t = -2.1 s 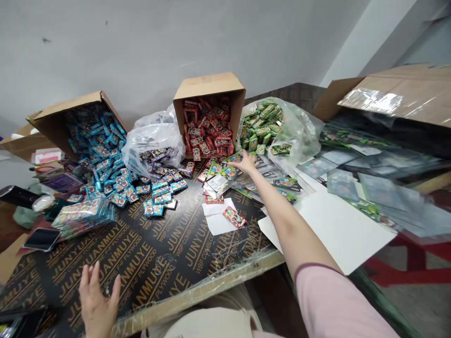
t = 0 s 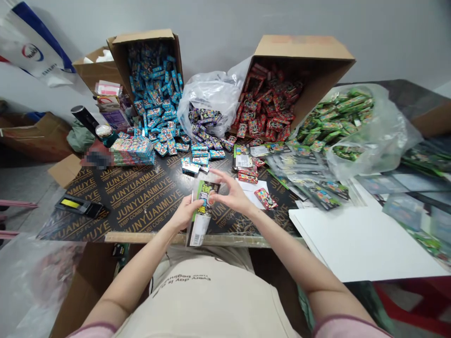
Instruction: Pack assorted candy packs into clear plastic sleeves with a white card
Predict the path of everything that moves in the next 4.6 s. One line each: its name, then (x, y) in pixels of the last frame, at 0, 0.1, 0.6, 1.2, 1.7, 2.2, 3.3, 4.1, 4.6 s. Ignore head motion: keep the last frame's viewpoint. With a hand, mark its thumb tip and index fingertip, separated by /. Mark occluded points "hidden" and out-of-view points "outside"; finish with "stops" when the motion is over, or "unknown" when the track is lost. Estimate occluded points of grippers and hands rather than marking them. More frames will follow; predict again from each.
clear sleeve with green and black printed card: (202, 208) (200, 212) (200, 202) (208, 207) (208, 212) (208, 215) (176, 217) (170, 214) (173, 209)
blue candy packs: (190, 167) (190, 167) (190, 167) (190, 167) (190, 167) (190, 167) (186, 181) (206, 205) (202, 215)
left hand: (206, 201)/(210, 197) (202, 197)/(207, 198) (199, 193)/(198, 200) (202, 187)/(207, 191) (205, 198)/(205, 196) (204, 198)/(204, 200) (177, 185)/(179, 189) (189, 227)/(193, 200) (187, 222)/(195, 193)
right hand: (210, 195)/(212, 171) (211, 191)/(213, 171) (206, 213)/(202, 203) (224, 180)/(215, 187) (216, 193)/(217, 191) (214, 195)/(214, 195) (185, 187)/(187, 175) (203, 217)/(204, 196) (205, 226)/(198, 203)

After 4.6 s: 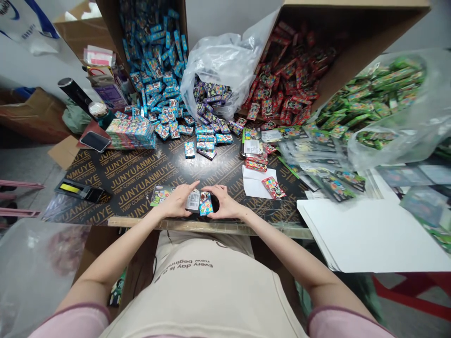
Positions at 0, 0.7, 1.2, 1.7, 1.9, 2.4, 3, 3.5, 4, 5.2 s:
clear sleeve with green and black printed card: (176, 197) (179, 193) (179, 196) (175, 190) (183, 191) (191, 190) (183, 198) (180, 196) (192, 198) (212, 197)
purple candy packs: (206, 154) (206, 154) (213, 171) (210, 183) (209, 191) hidden hidden hidden hidden hidden
red candy packs: (256, 165) (256, 165) (256, 165) (256, 165) (256, 165) (256, 165) (228, 187) (225, 190) (219, 200) hidden
clear plastic bag of green candy: (391, 108) (391, 108) (391, 108) (391, 108) (391, 108) (391, 108) (391, 108) (391, 108) (391, 108) (427, 106)
left hand: (190, 210)/(199, 181) (193, 203)/(198, 175) (196, 209)/(202, 193) (192, 198)/(189, 169) (197, 202)/(197, 171) (204, 200)/(200, 170) (197, 205)/(198, 179) (194, 206)/(193, 177) (203, 209)/(207, 177) (209, 205)/(218, 186)
right hand: (209, 215)/(202, 191) (205, 169)/(209, 153) (211, 186)/(213, 164) (208, 195)/(209, 170) (209, 203)/(204, 179) (232, 179)/(234, 166) (230, 177)/(224, 180) (224, 200)/(224, 178) (220, 212)/(213, 184) (446, 129)/outside

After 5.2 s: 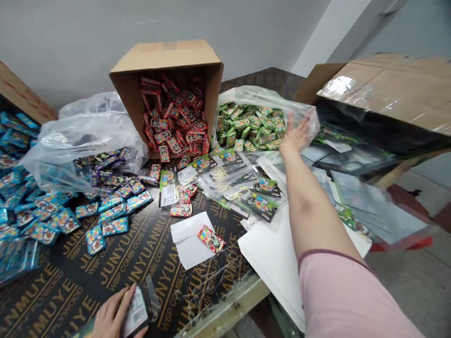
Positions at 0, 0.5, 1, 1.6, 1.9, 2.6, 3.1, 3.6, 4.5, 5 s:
clear sleeve with green and black printed card: (130, 313) (98, 324) outside outside outside outside outside outside outside hidden
green candy packs: hidden hidden hidden (226, 228) (206, 248) (144, 315) (134, 337) hidden hidden hidden
clear plastic bag of green candy: (268, 120) (265, 125) (262, 130) (265, 142) stops
left hand: (138, 317)/(134, 287) (141, 318)/(133, 286) (140, 320)/(132, 287) (139, 319)/(133, 285) (138, 325)/(132, 289) outside/(113, 297) outside/(90, 304) outside/(102, 295) (125, 329)/(105, 284) (76, 327)/(88, 321)

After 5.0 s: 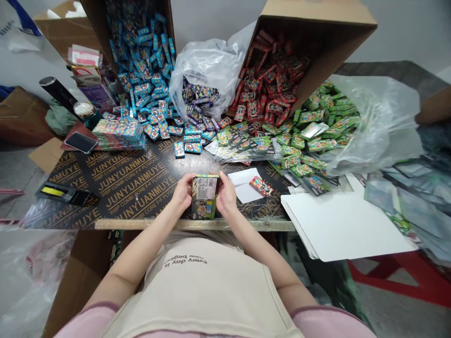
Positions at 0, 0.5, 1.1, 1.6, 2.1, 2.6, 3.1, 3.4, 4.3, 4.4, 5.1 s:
clear sleeve with green and black printed card: (204, 196) (214, 205) (236, 205) (198, 198) (205, 193) stops
white paper label sheet: (245, 185) (245, 185) (245, 185) (233, 195) (238, 194) (245, 175) (234, 176) (230, 189) (231, 204) (229, 201) (231, 204)
left hand: (197, 173)/(198, 177) (208, 179)/(204, 177) (209, 185)/(211, 187) (199, 172)/(196, 172) (224, 186)/(225, 190) (229, 185)/(214, 167) (223, 186)/(216, 173) (221, 187)/(217, 182) (221, 191)/(214, 192) stops
right hand: (220, 171)/(213, 175) (217, 181)/(215, 178) (221, 185)/(214, 182) (241, 179)/(245, 177) (260, 177)/(255, 179) (253, 183)/(257, 169) (244, 190)/(242, 183) (243, 189)/(240, 186) (249, 193)/(244, 192) (259, 186)/(256, 182) (238, 191)/(234, 179)

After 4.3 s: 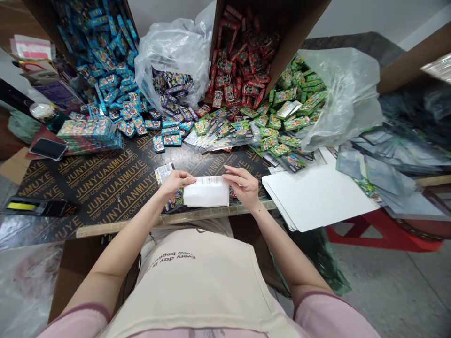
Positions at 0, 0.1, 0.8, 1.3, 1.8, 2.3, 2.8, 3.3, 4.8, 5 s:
clear sleeve with green and black printed card: (168, 185) (168, 185) (168, 185) (168, 185) (168, 185) (158, 191) (123, 204) (145, 199) (131, 198) (133, 198)
white paper label sheet: (206, 192) (205, 189) (206, 192) (206, 185) (216, 185) (208, 186) stops
red candy packs: (239, 188) (239, 188) (239, 188) (239, 188) (230, 184) (218, 179) stops
left hand: (198, 180)/(194, 182) (197, 180)/(193, 183) (199, 180)/(194, 183) (200, 177)/(195, 180) (209, 176)/(209, 177) (168, 170)/(169, 165) (170, 174)/(170, 173) (176, 171)/(174, 168) (167, 175)/(167, 174) (166, 175)/(166, 174)
right hand: (226, 179)/(221, 178) (234, 170)/(231, 167) (216, 178)/(211, 167) (233, 172)/(252, 147) unknown

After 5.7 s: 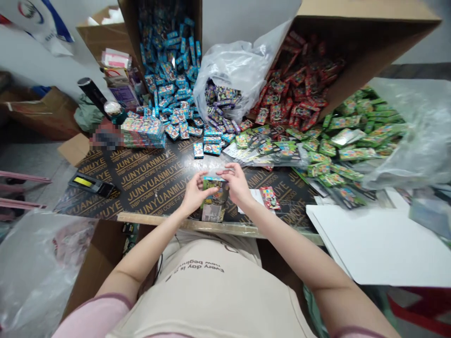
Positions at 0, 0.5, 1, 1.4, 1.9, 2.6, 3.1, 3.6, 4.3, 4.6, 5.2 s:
clear sleeve with green and black printed card: (214, 198) (152, 166) (145, 155) stops
clear sleeve with green and black printed card: hidden (237, 146) (237, 146) (236, 149) (233, 166) (212, 188) (207, 207) (205, 211) (211, 196) (210, 191) (224, 187)
left hand: (217, 189)/(212, 181) (166, 176)/(168, 166) (163, 163)/(159, 154) (195, 173)/(193, 168) (225, 173)/(220, 170) (208, 189)/(218, 186) (211, 193)/(223, 192) (216, 201)/(223, 193) (210, 185)/(202, 195) (207, 176)/(203, 187) (221, 189)/(219, 182)
right hand: (219, 171)/(224, 168) (213, 174)/(211, 170) (230, 165)/(236, 144) (241, 162)/(237, 162) (248, 181)/(237, 177) (220, 170)/(226, 148) (218, 176)/(226, 169) (216, 197)/(221, 194) (213, 190)/(212, 181) (216, 198)/(212, 189) (235, 182)/(229, 178)

